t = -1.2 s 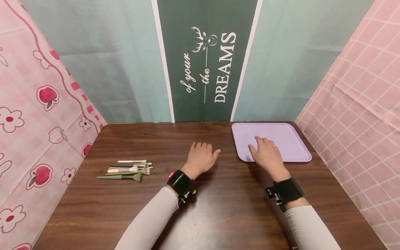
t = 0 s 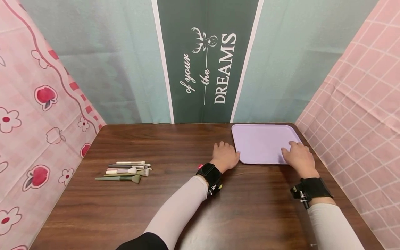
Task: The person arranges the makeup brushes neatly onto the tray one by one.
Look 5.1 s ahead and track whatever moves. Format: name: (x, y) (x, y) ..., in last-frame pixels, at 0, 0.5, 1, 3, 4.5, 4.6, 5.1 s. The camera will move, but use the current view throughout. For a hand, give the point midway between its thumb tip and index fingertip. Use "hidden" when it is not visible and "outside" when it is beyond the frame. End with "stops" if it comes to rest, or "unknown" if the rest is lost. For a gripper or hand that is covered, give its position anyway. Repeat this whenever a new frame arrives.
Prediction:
lavender plastic tray: (270, 144) (270, 144) (269, 144) (247, 151) (219, 156) (217, 156) (210, 157)
left hand: (240, 151) (242, 152) (244, 154) (217, 163) (184, 169) (182, 169) (174, 171)
right hand: (293, 147) (309, 152) (316, 157) (294, 169) (265, 173) (263, 173) (256, 174)

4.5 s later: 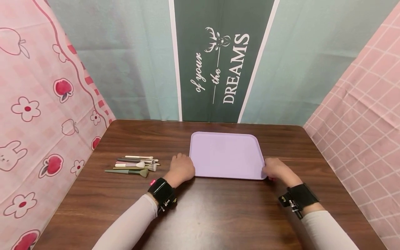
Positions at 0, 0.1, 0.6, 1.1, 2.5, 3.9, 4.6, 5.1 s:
lavender plastic tray: (227, 155) (225, 155) (218, 156) (215, 157) stops
left hand: (192, 166) (190, 166) (182, 168) (178, 170) (163, 166) (133, 178) (130, 174) (134, 177)
right hand: (273, 174) (271, 174) (263, 174) (260, 175) stops

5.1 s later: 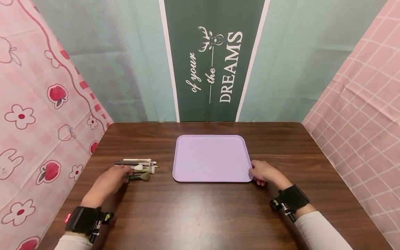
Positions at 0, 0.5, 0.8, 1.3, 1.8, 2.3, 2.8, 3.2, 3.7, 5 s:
dark green makeup brush: (131, 178) (140, 174) (143, 172) (152, 168) (161, 167) (171, 166) (185, 163) (195, 161) (208, 159) (235, 160)
left hand: (132, 180) (141, 176) (145, 174) (153, 172) (164, 169) (175, 167) (187, 164) (198, 162) (211, 160) (238, 161)

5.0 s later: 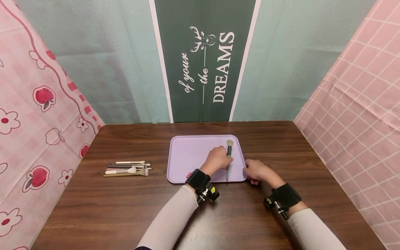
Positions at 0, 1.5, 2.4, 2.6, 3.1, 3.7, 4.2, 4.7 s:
dark green makeup brush: (229, 160) (235, 158) stops
left hand: (232, 161) (238, 159) (240, 158) (240, 156) (239, 155) (231, 152) (220, 152) (206, 153)

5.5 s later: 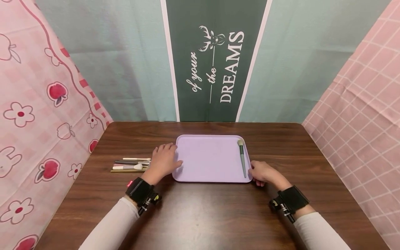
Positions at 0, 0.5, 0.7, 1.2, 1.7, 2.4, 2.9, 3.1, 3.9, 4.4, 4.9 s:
olive green makeup brush: (132, 171) (132, 171) (132, 171) (132, 171) (132, 171) (132, 171) (132, 171) (134, 172) (137, 176) (139, 175) (148, 172)
left hand: (182, 155) (166, 156) (159, 158) (147, 163) (140, 169) (135, 175) (134, 178) (135, 176) (136, 178) (140, 178) (148, 173)

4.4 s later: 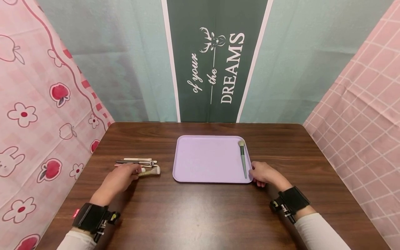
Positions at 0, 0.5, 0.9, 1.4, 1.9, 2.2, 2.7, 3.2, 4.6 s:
olive green makeup brush: (139, 174) (149, 171) (159, 169) (172, 166) (182, 164) (189, 162) (200, 160) (210, 157) (235, 159)
left hand: (141, 178) (149, 173) (158, 171) (171, 169) (183, 166) (190, 164) (202, 162) (214, 158) (239, 160)

